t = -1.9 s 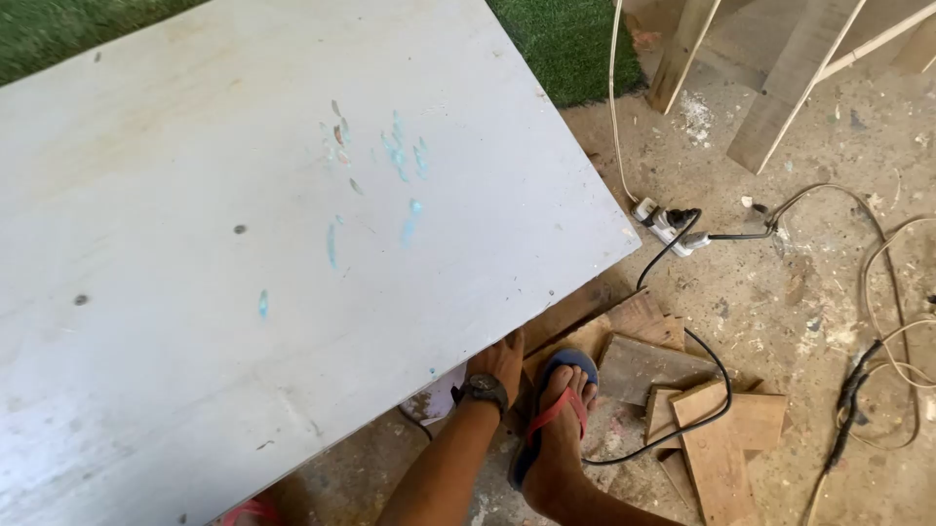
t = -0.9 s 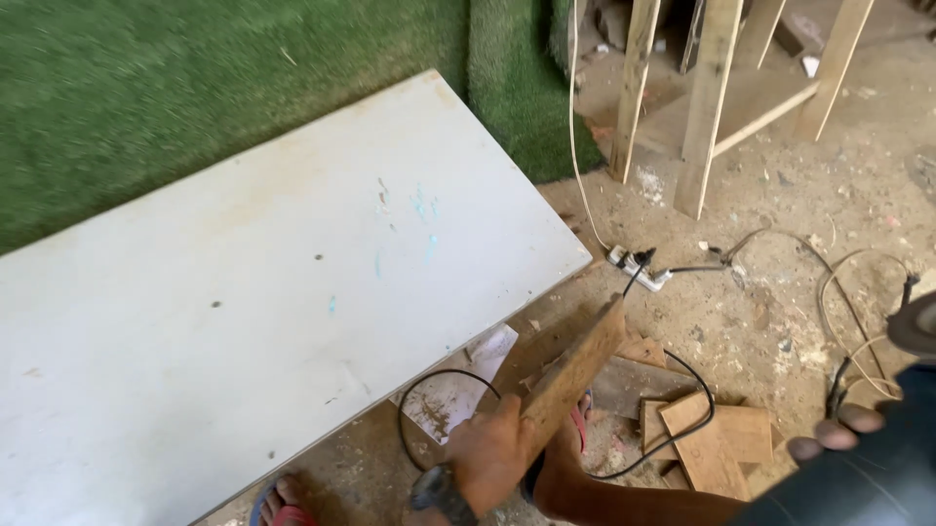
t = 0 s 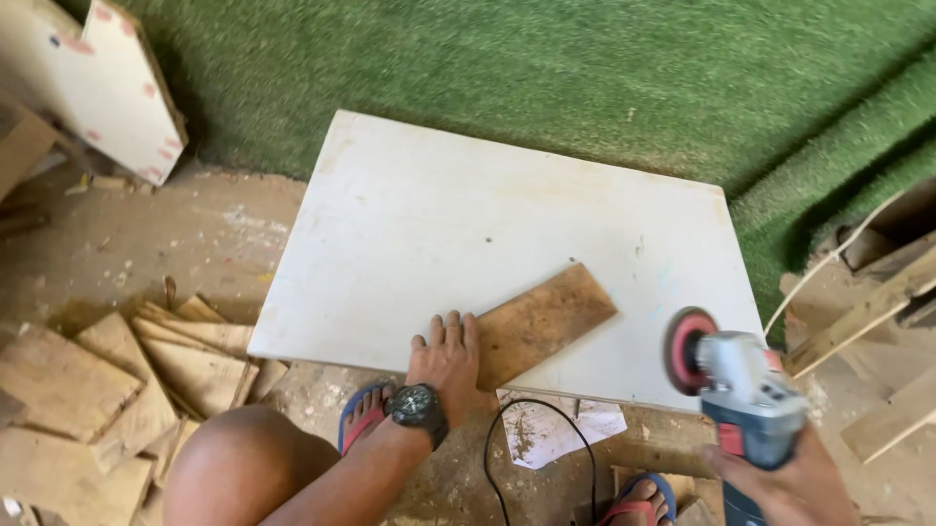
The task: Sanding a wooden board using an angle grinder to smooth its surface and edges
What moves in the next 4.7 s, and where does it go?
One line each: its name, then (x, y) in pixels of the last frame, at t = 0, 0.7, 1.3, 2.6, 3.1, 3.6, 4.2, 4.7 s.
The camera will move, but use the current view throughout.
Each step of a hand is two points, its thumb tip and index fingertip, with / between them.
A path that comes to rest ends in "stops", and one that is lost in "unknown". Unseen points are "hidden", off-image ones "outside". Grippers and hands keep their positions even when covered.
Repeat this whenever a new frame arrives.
blue and silver angle grinder: (750, 419) (620, 382) (584, 393) (596, 388) (607, 392) (615, 393) (602, 376) (603, 362)
left hand: (494, 406)/(466, 310) (468, 400)/(449, 335) (467, 409)/(460, 362) (471, 411)/(458, 365) (472, 412)/(458, 377) (474, 412)/(459, 366) (469, 404)/(459, 373) (475, 409)/(461, 364)
right hand: (701, 458)/(758, 406) (600, 411)/(637, 380) (566, 432)/(590, 386) (578, 426)/(605, 376) (586, 431)/(618, 379) (597, 430)/(630, 383) (581, 411)/(615, 363) (581, 397)/(616, 352)

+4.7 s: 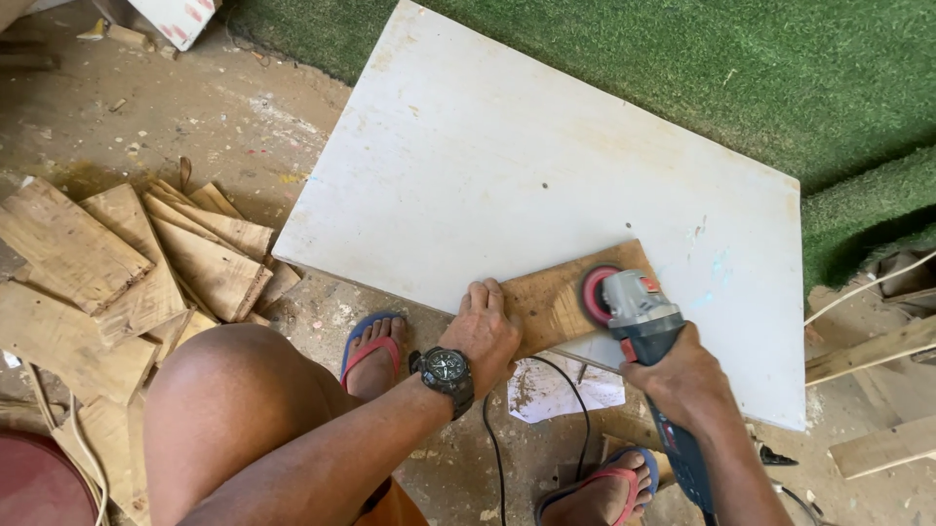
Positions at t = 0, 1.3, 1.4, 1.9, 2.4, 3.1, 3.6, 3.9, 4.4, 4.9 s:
blue and silver angle grinder: (652, 343) (615, 324) (619, 318) (618, 317) (665, 303) (688, 302) (677, 304) (688, 298) (681, 308) (684, 321)
left hand: (505, 359)/(499, 312) (508, 362)/(496, 308) (507, 362)/(495, 310) (506, 357)/(495, 310) (511, 363)/(499, 311) (510, 366)/(501, 314) (512, 369)/(499, 288) stops
right hand: (622, 374)/(667, 336) (587, 354)/(626, 325) (587, 347)/(628, 318) (589, 346)/(628, 318) (633, 323)/(674, 303) (654, 318)/(696, 302) (643, 325)/(684, 305) (657, 314)/(698, 300) (649, 326)/(686, 309) (648, 341)/(689, 323)

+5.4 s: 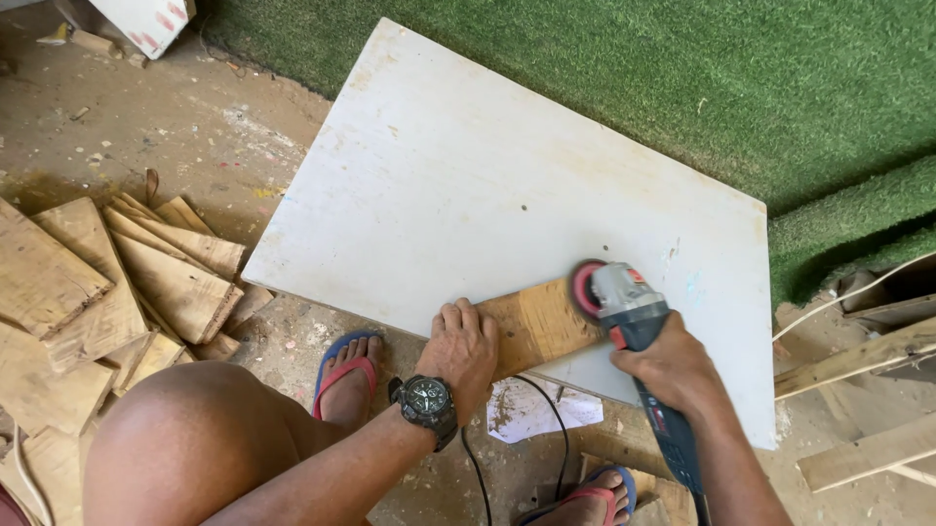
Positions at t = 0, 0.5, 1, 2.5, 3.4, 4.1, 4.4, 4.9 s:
blue and silver angle grinder: (642, 335) (673, 320) (636, 345) (677, 339) (680, 363) (670, 365) (638, 361) (626, 349)
left hand: (481, 389)/(475, 313) (482, 386)/(477, 328) (480, 382)/(477, 326) (484, 373)/(481, 332) (481, 382)/(480, 334) (481, 383)/(483, 335) (483, 384)/(483, 334) (488, 381)/(486, 327)
right hand: (605, 358)/(646, 336) (645, 337)/(684, 319) (606, 368)/(644, 343) (636, 358)/(679, 340) (647, 379)/(684, 363) (634, 382)/(675, 364) (609, 380)/(647, 359) (596, 371)/(633, 345)

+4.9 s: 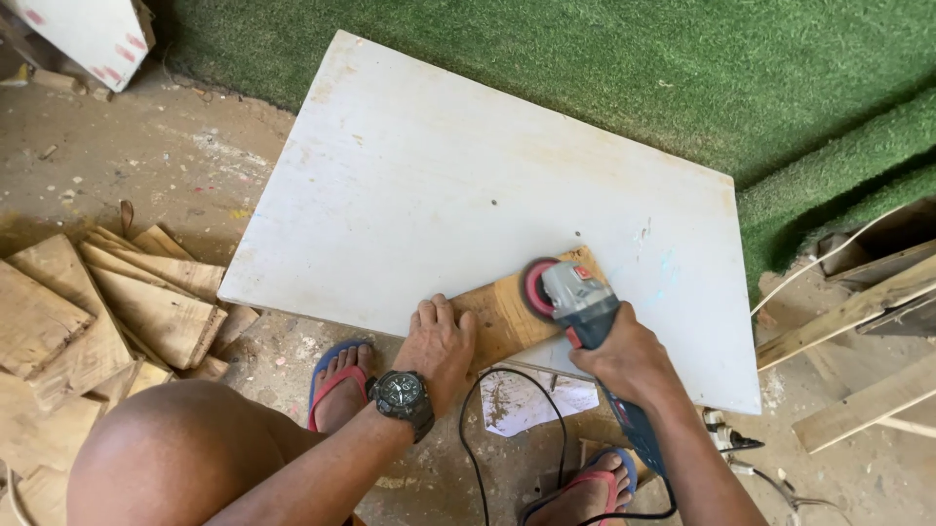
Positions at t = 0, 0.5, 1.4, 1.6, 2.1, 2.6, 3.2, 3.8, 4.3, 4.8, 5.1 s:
blue and silver angle grinder: (595, 330) (638, 309) (580, 315) (615, 298) (625, 358) (652, 363) (662, 351) (669, 358) (654, 360) (678, 344) (631, 365)
left hand: (467, 378)/(459, 325) (466, 374)/(459, 320) (467, 374)/(455, 327) (467, 376)/(455, 329) (460, 363)/(454, 329) (466, 375)/(461, 337) (465, 373)/(463, 336) (464, 375)/(459, 336) (457, 360)/(459, 334) (463, 368)/(457, 334) (451, 357)/(456, 333)
right hand: (568, 356)/(603, 326) (609, 332)/(644, 310) (558, 341)/(588, 309) (584, 326)/(620, 300) (600, 383)/(635, 344) (620, 384)/(656, 359) (622, 370)/(662, 349) (632, 375)/(674, 356) (623, 384)/(663, 348) (643, 362)/(692, 338) (603, 396)/(639, 348)

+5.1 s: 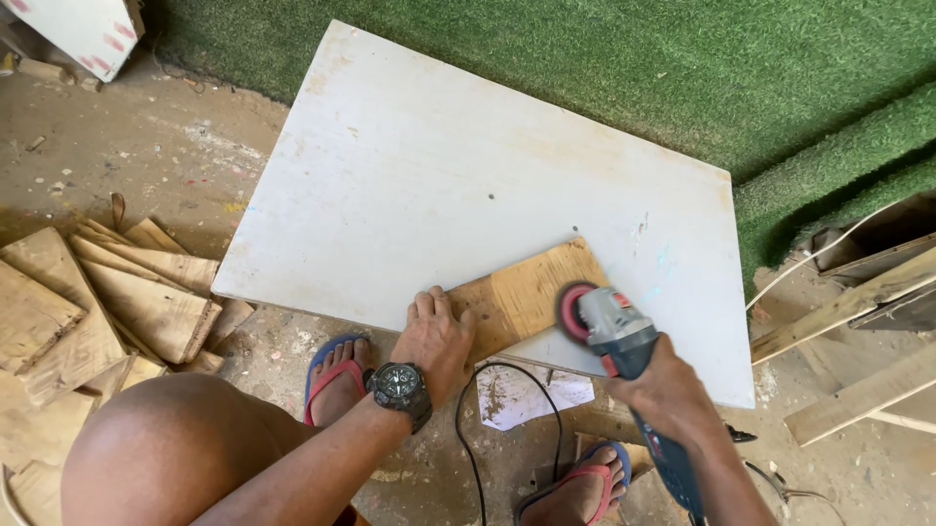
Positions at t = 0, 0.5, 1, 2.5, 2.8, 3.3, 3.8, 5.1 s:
blue and silver angle grinder: (632, 359) (647, 341) (605, 362) (622, 293) (611, 298) (607, 299) (624, 328) (606, 368)
left hand: (452, 348)/(457, 325) (456, 356)/(456, 328) (455, 362)/(454, 328) (464, 373)/(454, 322) (462, 371)/(453, 318) (463, 367)/(453, 322) (462, 370)/(452, 324) (454, 353)/(451, 324)
right hand: (603, 390)/(641, 343) (612, 369)/(648, 329) (581, 388)/(617, 347) (587, 317)/(626, 293) (577, 325)/(614, 300) (578, 323)/(616, 299) (590, 348)/(625, 326) (578, 399)/(610, 349)

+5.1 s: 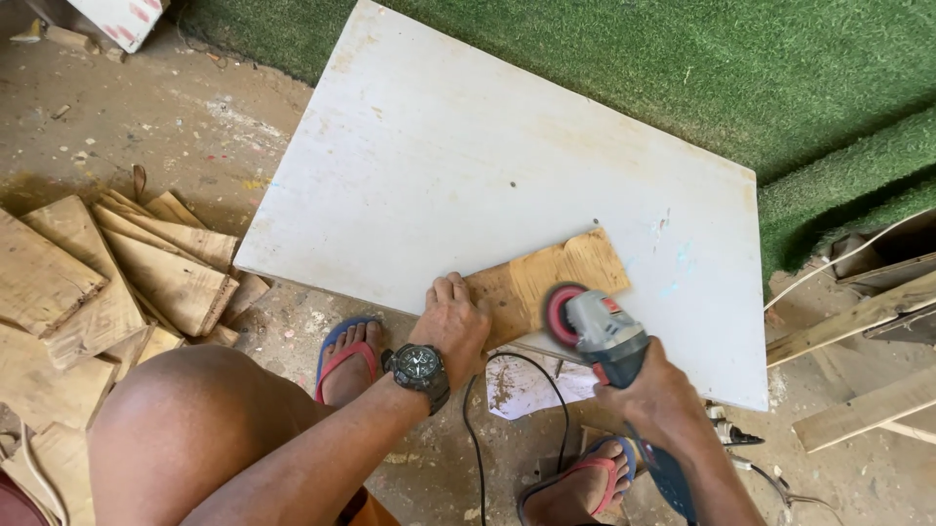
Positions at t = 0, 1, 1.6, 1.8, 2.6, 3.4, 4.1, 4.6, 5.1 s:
short wooden board: (535, 289) (533, 292) (538, 290) (538, 293) (570, 296) (571, 307) (578, 311) (560, 296) (554, 299)
blue and silver angle grinder: (623, 365) (674, 342) (769, 359) (834, 398) (833, 482) (797, 474) (721, 396) (687, 368) (650, 366)
left hand: (468, 343)/(467, 313) (480, 356)/(471, 313) (484, 349)/(470, 313) (488, 353)/(467, 317) (564, 463)/(551, 459) (491, 295)/(540, 228) (493, 357)/(525, 274) (498, 349)/(495, 269) (488, 344)/(480, 275)
right hand: (593, 395)/(627, 346) (636, 355)/(677, 338) (722, 365)/(770, 341) (792, 396)/(821, 375) (867, 481)/(813, 444) (793, 478)/(770, 446) (697, 405)/(694, 391) (653, 386)/(683, 365) (620, 386)/(657, 362)

